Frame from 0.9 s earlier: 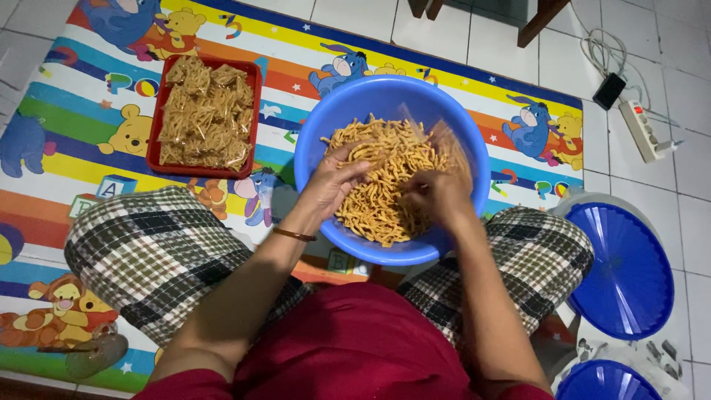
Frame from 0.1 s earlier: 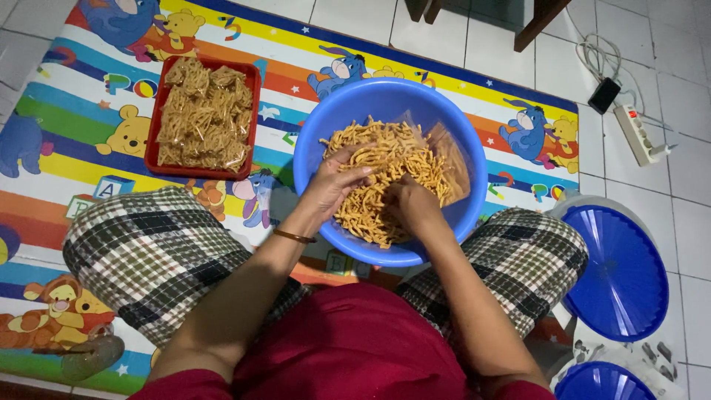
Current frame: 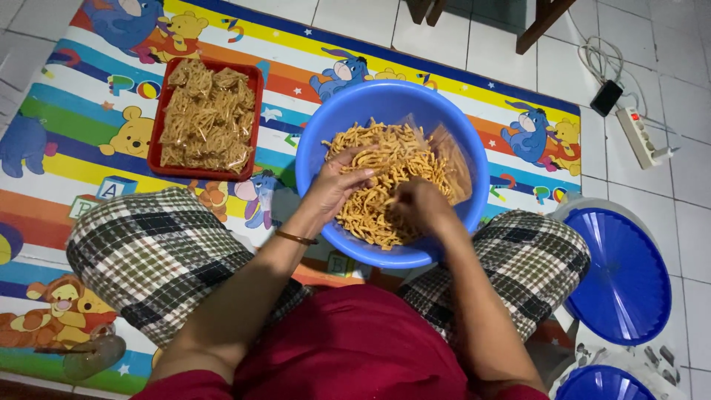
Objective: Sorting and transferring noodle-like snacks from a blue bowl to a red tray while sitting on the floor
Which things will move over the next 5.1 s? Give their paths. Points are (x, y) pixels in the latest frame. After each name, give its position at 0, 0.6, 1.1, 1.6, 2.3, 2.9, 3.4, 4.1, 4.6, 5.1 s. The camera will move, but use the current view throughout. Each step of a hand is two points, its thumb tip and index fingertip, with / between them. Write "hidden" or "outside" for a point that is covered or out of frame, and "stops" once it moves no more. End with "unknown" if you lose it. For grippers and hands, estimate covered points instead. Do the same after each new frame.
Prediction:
small clear plastic snack bag: (381, 159) (395, 174) (395, 173) (393, 173) (393, 168) (395, 168) (392, 168) (393, 167) (381, 166) (371, 155)
handful of yellow snack sticks: (394, 207) (460, 159) (479, 158) (447, 153) (439, 154) (437, 160) hidden hidden hidden hidden
left hand: (372, 174)/(369, 146) (383, 190)/(386, 162) (380, 188)/(385, 162) (379, 188)/(383, 162) (380, 186)/(383, 161) (378, 182)/(382, 162) (380, 184)/(382, 162) (378, 182)/(382, 159) (375, 177)/(379, 156) (365, 172)/(366, 142)
right hand: (398, 211)/(397, 202) (458, 165)/(456, 163) (497, 153)/(490, 151) (469, 150)/(465, 153) (456, 148)/(455, 151) (437, 164)/(438, 153) (435, 160)/(432, 156) (447, 151)/(462, 152) (416, 159)/(415, 151) (396, 198)/(406, 184)

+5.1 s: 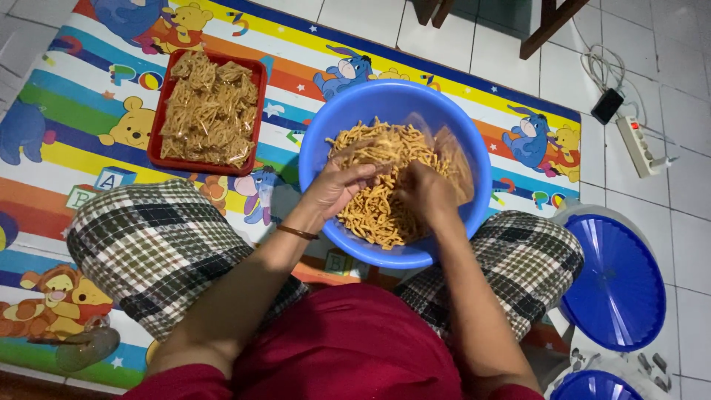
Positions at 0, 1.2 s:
right hand: (398, 197)/(408, 183) (453, 144)/(463, 138)

